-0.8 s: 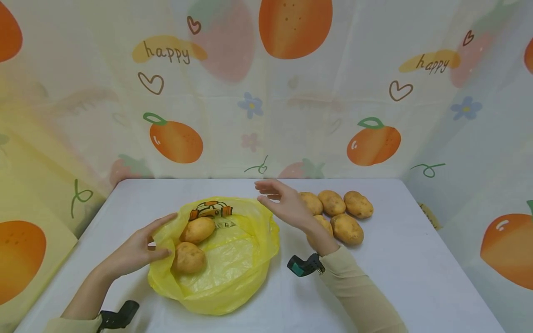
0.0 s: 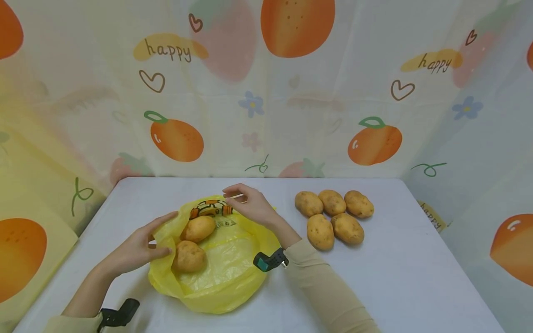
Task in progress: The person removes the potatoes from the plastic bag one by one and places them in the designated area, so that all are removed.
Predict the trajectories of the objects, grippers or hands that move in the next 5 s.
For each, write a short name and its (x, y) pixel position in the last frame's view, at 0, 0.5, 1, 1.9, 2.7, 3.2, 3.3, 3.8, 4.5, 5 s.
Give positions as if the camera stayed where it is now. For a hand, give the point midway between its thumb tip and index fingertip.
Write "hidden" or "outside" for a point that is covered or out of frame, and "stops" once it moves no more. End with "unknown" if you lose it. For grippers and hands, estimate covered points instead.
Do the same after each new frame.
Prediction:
smooth oval yellow potato: (199, 228) (199, 228) (199, 228) (200, 229) (204, 224) (206, 222) (207, 221) (213, 217) (226, 221) (243, 226)
right hand: (220, 196) (209, 206) (202, 217) (196, 222) (203, 221) (203, 219) (204, 218) (210, 214) (226, 219) (242, 226)

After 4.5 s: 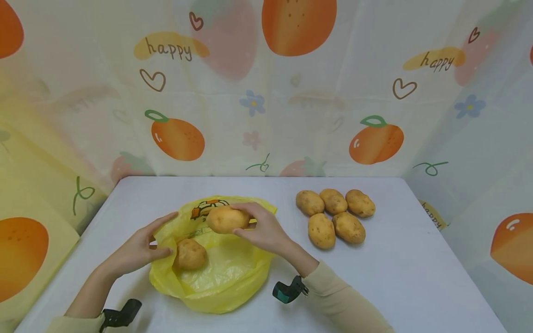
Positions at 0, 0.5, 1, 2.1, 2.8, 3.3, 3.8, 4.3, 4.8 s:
smooth oval yellow potato: (227, 220) (244, 225) (265, 236) (308, 255) (324, 261) stops
right hand: (227, 218) (243, 225) (266, 237) (308, 255) (324, 262) (324, 264) (324, 262) stops

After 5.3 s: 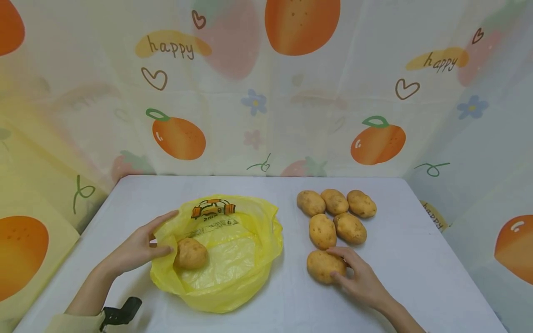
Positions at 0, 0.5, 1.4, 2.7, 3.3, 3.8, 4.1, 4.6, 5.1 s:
right hand: (323, 261) (321, 258) (325, 246) (254, 216) (223, 211) (206, 214) (201, 216) (191, 230) (186, 242)

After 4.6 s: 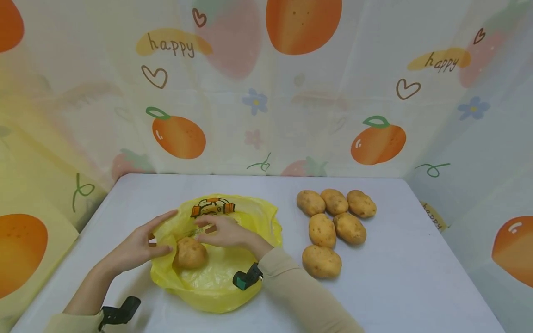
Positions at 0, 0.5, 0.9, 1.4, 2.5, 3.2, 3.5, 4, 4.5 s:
plump speckled potato: (192, 253) (191, 253) (191, 252) (191, 251) (205, 233) (233, 235) (251, 235) (296, 236) (331, 242)
right hand: (191, 230) (186, 241) (184, 245) (183, 247) (200, 231) (230, 232) (249, 233) (295, 237) (332, 245)

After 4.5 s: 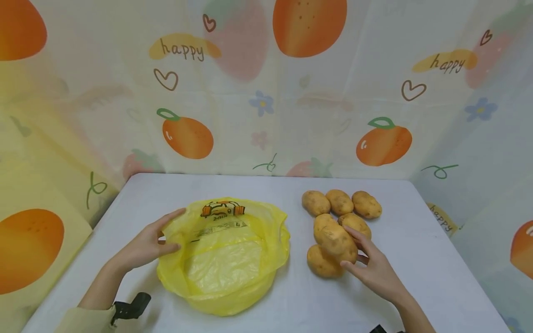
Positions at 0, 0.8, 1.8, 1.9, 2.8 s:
plump speckled potato: (336, 240) (365, 258) (361, 261) stops
right hand: (337, 244) (360, 256) (359, 260) (359, 260) (364, 254)

